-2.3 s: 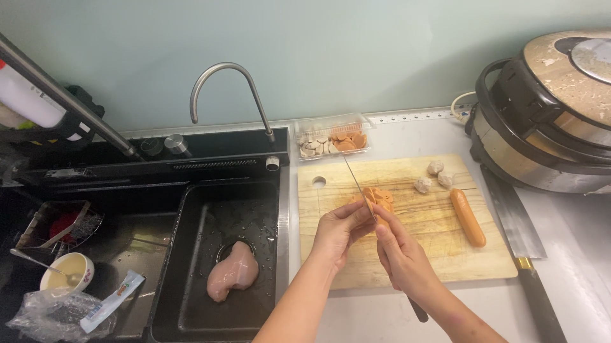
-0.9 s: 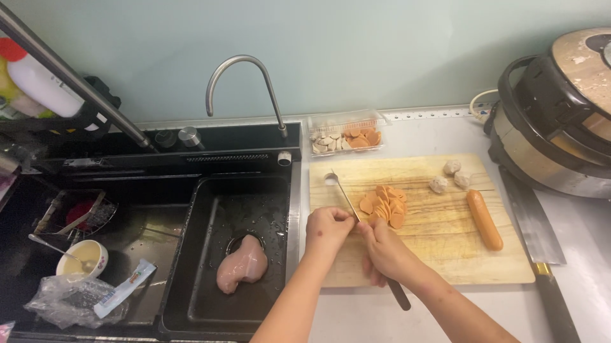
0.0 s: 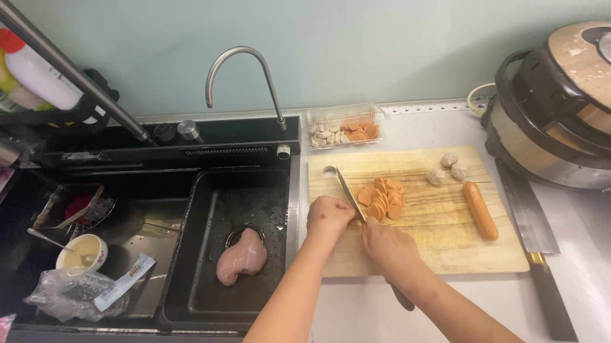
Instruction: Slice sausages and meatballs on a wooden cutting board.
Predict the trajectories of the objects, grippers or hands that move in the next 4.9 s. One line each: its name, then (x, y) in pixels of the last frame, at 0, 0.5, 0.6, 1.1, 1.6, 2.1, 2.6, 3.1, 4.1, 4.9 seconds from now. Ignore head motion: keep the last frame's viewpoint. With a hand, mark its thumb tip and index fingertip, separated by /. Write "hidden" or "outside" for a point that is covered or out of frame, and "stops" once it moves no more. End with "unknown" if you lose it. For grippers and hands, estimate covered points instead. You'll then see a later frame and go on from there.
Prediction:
kitchen knife with dark handle: (363, 221) (400, 235) (409, 218) (433, 210) (419, 161) stops
pile of orange sausage slices: (382, 198) (382, 198) (382, 198) (391, 195) (377, 190) (365, 118) (366, 124) (367, 129) (365, 136) (365, 136)
left hand: (351, 213)/(349, 214) (351, 208)/(346, 204) (357, 210)/(350, 202) (389, 223)/(375, 177) (379, 202)/(372, 189) (368, 132)/(368, 125) (353, 127)/(358, 118) (357, 130)/(363, 110) (342, 116)/(350, 109) (353, 136)/(351, 119)
right hand: (366, 228)/(375, 238) (401, 235)/(406, 252) (410, 226)/(414, 241) (424, 224)/(442, 214) (379, 213)/(374, 183) (365, 140)/(365, 129) (373, 116)/(370, 109) (372, 134)/(376, 112) (374, 155)/(374, 142) (374, 203)/(374, 193)

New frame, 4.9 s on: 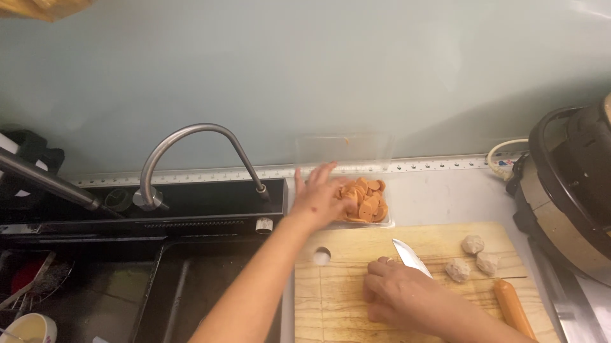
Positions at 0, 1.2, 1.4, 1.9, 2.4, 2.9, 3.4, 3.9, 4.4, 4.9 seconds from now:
kitchen knife with dark handle: (419, 268) (419, 268) (419, 268) outside outside outside outside outside outside outside
pale meatball: (457, 270) (457, 270) (457, 270) (456, 282) (384, 307) (380, 303) (380, 300) (382, 310) (361, 302) (362, 297)
left hand: (349, 204)/(347, 180) (349, 181)/(348, 174) (369, 198)/(373, 184) (453, 286)/(458, 269) (386, 308)/(380, 296) (382, 301)/(375, 299) (381, 299)/(373, 296) (378, 302)/(372, 300) (361, 294)/(359, 292) (362, 296)/(356, 299)
right hand: (374, 315)/(374, 300) (403, 191)/(393, 177) (471, 222)/(467, 216) outside outside outside outside outside outside outside

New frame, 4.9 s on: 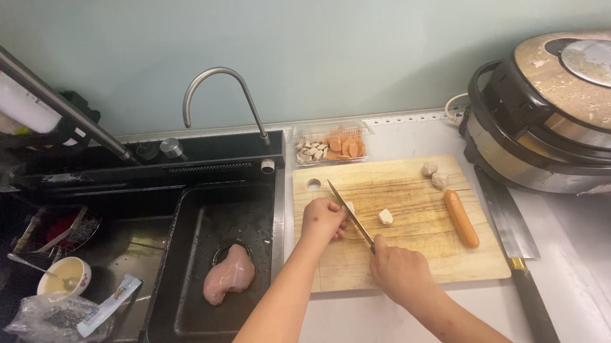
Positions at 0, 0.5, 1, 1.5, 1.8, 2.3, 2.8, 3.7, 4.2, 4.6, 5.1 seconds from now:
kitchen knife with dark handle: (368, 240) (418, 244) (416, 245) (408, 242) (431, 252) (438, 216) (392, 214) (419, 199) (462, 156) (450, 197) (403, 227)
pale meatball: (347, 212) (385, 215) (384, 217) (384, 210) (379, 206) (368, 204) (356, 201) hidden hidden (389, 196) hidden
pale meatball: (429, 169) (429, 169) (429, 169) (429, 169) (429, 169) (429, 169) (429, 169) (429, 169) (432, 159) (388, 198) (366, 200)
clear plastic container with hinged lid: (330, 145) (330, 145) (330, 145) (330, 145) (330, 145) (330, 145) (330, 145) (337, 133) (333, 140) stops
left hand: (346, 210)/(342, 214) (366, 209)/(359, 200) (386, 216)/(376, 223) (385, 218)/(376, 221) (371, 207)/(365, 208) (393, 221)/(393, 211) (347, 176)/(365, 178) (340, 128)/(334, 122) (422, 165)/(436, 156) (394, 198)/(388, 191) (370, 204)/(363, 196)
right hand: (374, 256)/(386, 255) (416, 259)/(429, 263) (414, 259)/(428, 262) (407, 255)/(419, 256) (429, 263)/(438, 266) (431, 228)/(436, 241) (396, 225)/(392, 237) (420, 222)/(418, 220) (456, 183)/(450, 189) (445, 221)/(443, 224) (402, 246)/(415, 245)

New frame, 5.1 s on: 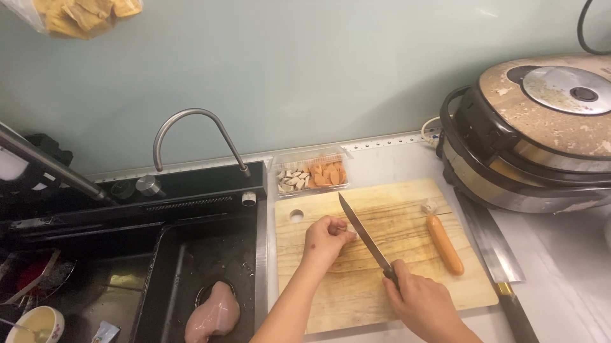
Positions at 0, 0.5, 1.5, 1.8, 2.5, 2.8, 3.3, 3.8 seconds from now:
kitchen knife with dark handle: (384, 264) (370, 260) (370, 267) (368, 266) (400, 257) (398, 257) (391, 257) (423, 257)
pale meatball: (348, 232) (351, 230) (347, 235) (346, 234) (367, 223) (364, 221) (361, 223) (367, 219)
left hand: (352, 236)/(345, 228) (349, 229)/(346, 234) (344, 233)/(339, 237) (342, 231)/(334, 235) (368, 220)/(356, 225) (362, 216)/(353, 221) (364, 222)/(355, 224) (359, 216)/(353, 210)
right hand: (386, 280)/(399, 277) (372, 276)/(385, 277) (371, 281)/(385, 284) (372, 279)/(384, 282) (402, 270)/(416, 276) (400, 270)/(414, 269) (394, 270)/(405, 270) (423, 269)/(430, 275)

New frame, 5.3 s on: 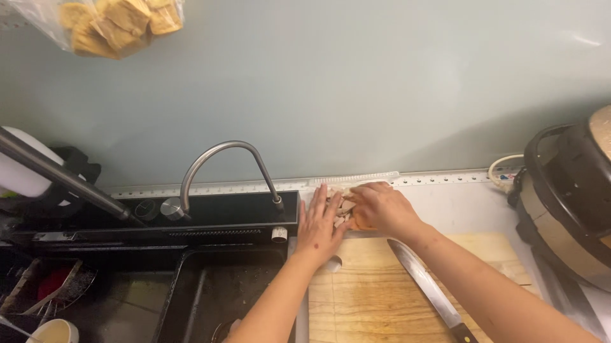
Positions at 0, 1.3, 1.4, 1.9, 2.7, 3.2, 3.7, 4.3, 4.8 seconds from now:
kitchen knife with dark handle: (442, 304) (442, 304) (442, 304) (442, 304) (441, 330) (419, 342) outside outside outside
pale meatball: (501, 273) (501, 273) (501, 273) (427, 281) (384, 290) (383, 294) (386, 294) (379, 291) (377, 289)
left hand: (347, 223)/(339, 192) (377, 215)/(368, 190) (369, 226)/(364, 197) (427, 283)/(412, 255) (389, 295)/(384, 294) (385, 298)/(383, 301) (382, 295)/(377, 297) (371, 295)/(369, 292) (372, 291)/(367, 291)
right hand: (357, 212)/(354, 193) (484, 243)/(474, 229) (498, 264)/(482, 243) (434, 293)/(430, 277) outside outside outside outside outside

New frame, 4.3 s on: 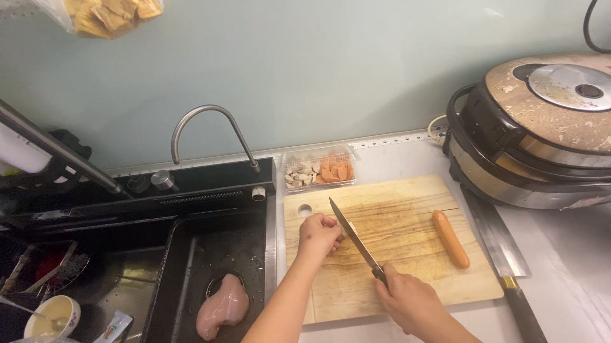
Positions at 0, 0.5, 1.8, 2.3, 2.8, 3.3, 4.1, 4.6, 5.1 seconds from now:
kitchen knife with dark handle: (373, 265) (376, 266) (398, 254) (389, 263) (376, 260) (407, 251) (391, 234) (402, 256) (441, 227)
pale meatball: (347, 231) (344, 228) (352, 224) (358, 227) (358, 227) (350, 224) (337, 218) hidden hidden
left hand: (338, 228)/(336, 227) (338, 224)/(335, 226) (338, 218)/(338, 210) (357, 226)/(350, 226) (354, 231)/(349, 226) (370, 234)/(353, 212) (336, 197)/(340, 198) (316, 159)/(312, 151) (324, 164)/(317, 145)
right hand: (378, 279)/(388, 285) (380, 277)/(388, 286) (400, 270)/(408, 284) (392, 277)/(399, 290) (380, 272)/(389, 283) (408, 266)/(419, 282) (393, 248)/(393, 265) (405, 270)/(409, 267) (442, 239)/(453, 225)

